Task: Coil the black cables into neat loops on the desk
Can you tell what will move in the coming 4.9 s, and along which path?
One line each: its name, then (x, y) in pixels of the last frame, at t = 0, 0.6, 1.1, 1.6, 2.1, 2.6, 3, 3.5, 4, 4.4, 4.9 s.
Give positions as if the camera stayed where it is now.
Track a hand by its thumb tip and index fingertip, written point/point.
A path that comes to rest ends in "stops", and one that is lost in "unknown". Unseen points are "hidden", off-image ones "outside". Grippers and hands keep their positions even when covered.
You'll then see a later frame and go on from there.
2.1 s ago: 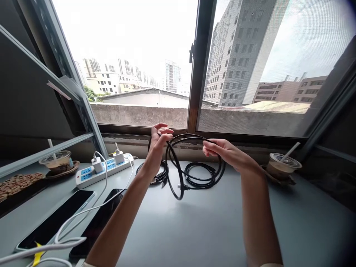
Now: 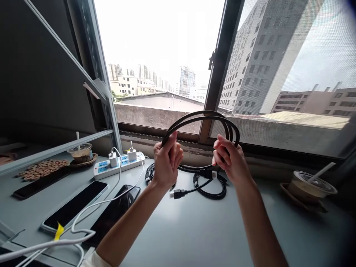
black HDMI cable: (201, 147) (237, 153) (248, 153) (224, 135) (229, 146) (232, 149) (215, 152) (216, 143) (211, 154) (208, 151) (209, 161)
left hand: (180, 131)/(172, 161) (202, 149)/(201, 162) (220, 163)/(222, 190) (215, 148)/(221, 165) (191, 136)/(187, 157) (214, 157)/(211, 190) (217, 164)/(226, 182) (194, 138)/(191, 146) (198, 141)/(191, 151) (183, 131)/(190, 148) (189, 132)/(199, 155)
right hand: (221, 135)/(217, 147) (291, 145)/(287, 143) (320, 166)/(311, 172) (265, 143)/(246, 145) (281, 141)/(257, 140) (262, 143)/(244, 137) (236, 171)/(219, 171) (232, 140)/(266, 113) (229, 143)/(232, 124) (226, 141)/(227, 126) (219, 143)/(215, 137)

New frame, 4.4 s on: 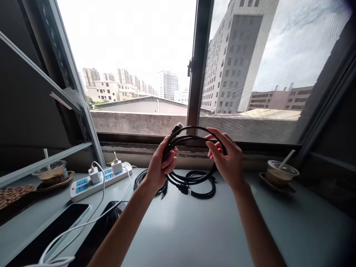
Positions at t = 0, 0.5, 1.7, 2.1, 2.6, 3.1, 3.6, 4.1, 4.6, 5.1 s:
black HDMI cable: (192, 156) (195, 165) (200, 171) (197, 167) (195, 166) (192, 166) (201, 160) (203, 180) (201, 182) (200, 183)
left hand: (167, 138)/(176, 155) (173, 139)/(185, 160) (189, 147)/(190, 163) (184, 142)/(179, 159) (182, 143)/(168, 162) (180, 142)/(174, 159) (190, 158)/(186, 162) (193, 177)/(188, 175) (190, 174)/(185, 172) (207, 200)/(207, 198)
right hand: (208, 144)/(207, 130) (202, 147)/(198, 141) (200, 150)/(200, 150) (204, 145)/(200, 154) (207, 148)/(196, 136) (194, 148)/(194, 139) (209, 143)/(208, 138) (206, 167)/(208, 167) (205, 172)/(206, 170) (210, 174)/(212, 174)

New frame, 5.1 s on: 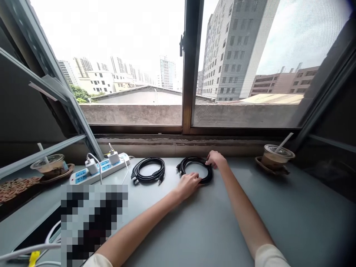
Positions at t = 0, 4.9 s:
black HDMI cable: (149, 170) (155, 147)
left hand: (202, 185)/(202, 183) (150, 123)/(145, 138)

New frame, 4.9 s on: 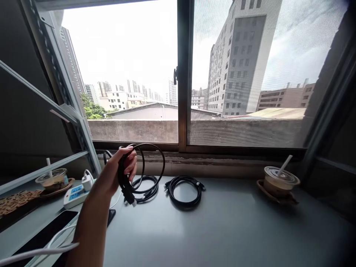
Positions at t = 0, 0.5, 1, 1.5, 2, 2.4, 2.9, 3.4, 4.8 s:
black HDMI cable: (138, 171) (138, 177) (126, 180) (141, 175) (151, 166) (174, 161) (170, 162) (151, 173) (140, 166)
left hand: (134, 148)/(128, 162) (148, 153)/(144, 168) (146, 160)/(143, 187) (163, 196)/(155, 209) (159, 184)/(163, 188) (138, 149)/(135, 152) (127, 145)/(132, 148) (153, 166)/(147, 180) (133, 150)/(133, 174)

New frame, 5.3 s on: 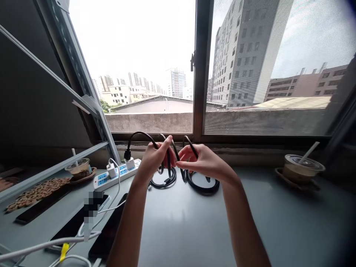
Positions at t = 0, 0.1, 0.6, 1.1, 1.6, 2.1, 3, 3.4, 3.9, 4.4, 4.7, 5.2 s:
black HDMI cable: (172, 152) (172, 152) (178, 158) (187, 167) (185, 150) (176, 149) (170, 135) (173, 145) (178, 150) (178, 156) (176, 156) (181, 156)
left hand: (174, 137)/(176, 162) (171, 137)/(173, 162) (173, 137)/(178, 168) (182, 143)/(182, 167) (180, 144)/(181, 130) (167, 134)/(155, 156) (158, 133)/(149, 155) (163, 135)/(150, 154) (172, 141)/(155, 157) (175, 139)/(171, 142) (168, 132)/(166, 145) (170, 136)/(168, 149)
right hand: (177, 166)/(179, 162) (183, 157)/(185, 154) (177, 155)/(178, 150) (188, 156)/(188, 156) (186, 145)/(178, 139) (191, 136)/(187, 129) (186, 133)/(185, 134) (181, 142)/(177, 132) (189, 135)/(188, 124) (187, 135)/(183, 129) (184, 135)/(178, 127) (190, 134)/(181, 131)

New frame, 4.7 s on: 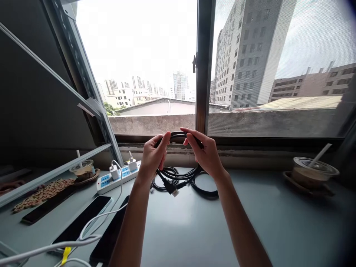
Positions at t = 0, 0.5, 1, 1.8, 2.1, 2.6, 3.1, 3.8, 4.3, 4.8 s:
black HDMI cable: (178, 158) (184, 158) (191, 160) (204, 168) (206, 175) (209, 179) stops
left hand: (170, 134)/(168, 147) (173, 138)/(170, 151) (183, 139)/(184, 143) (198, 149)/(194, 159) (199, 172)/(196, 166) (197, 172)/(196, 167) (203, 176)/(203, 168) (199, 176)/(202, 169) stops
right hand: (187, 137)/(180, 129) (192, 135)/(183, 133) (196, 133)/(188, 130) (212, 158)/(206, 149) (216, 168)/(210, 159) (213, 171)/(213, 166) (212, 166)/(210, 167) stops

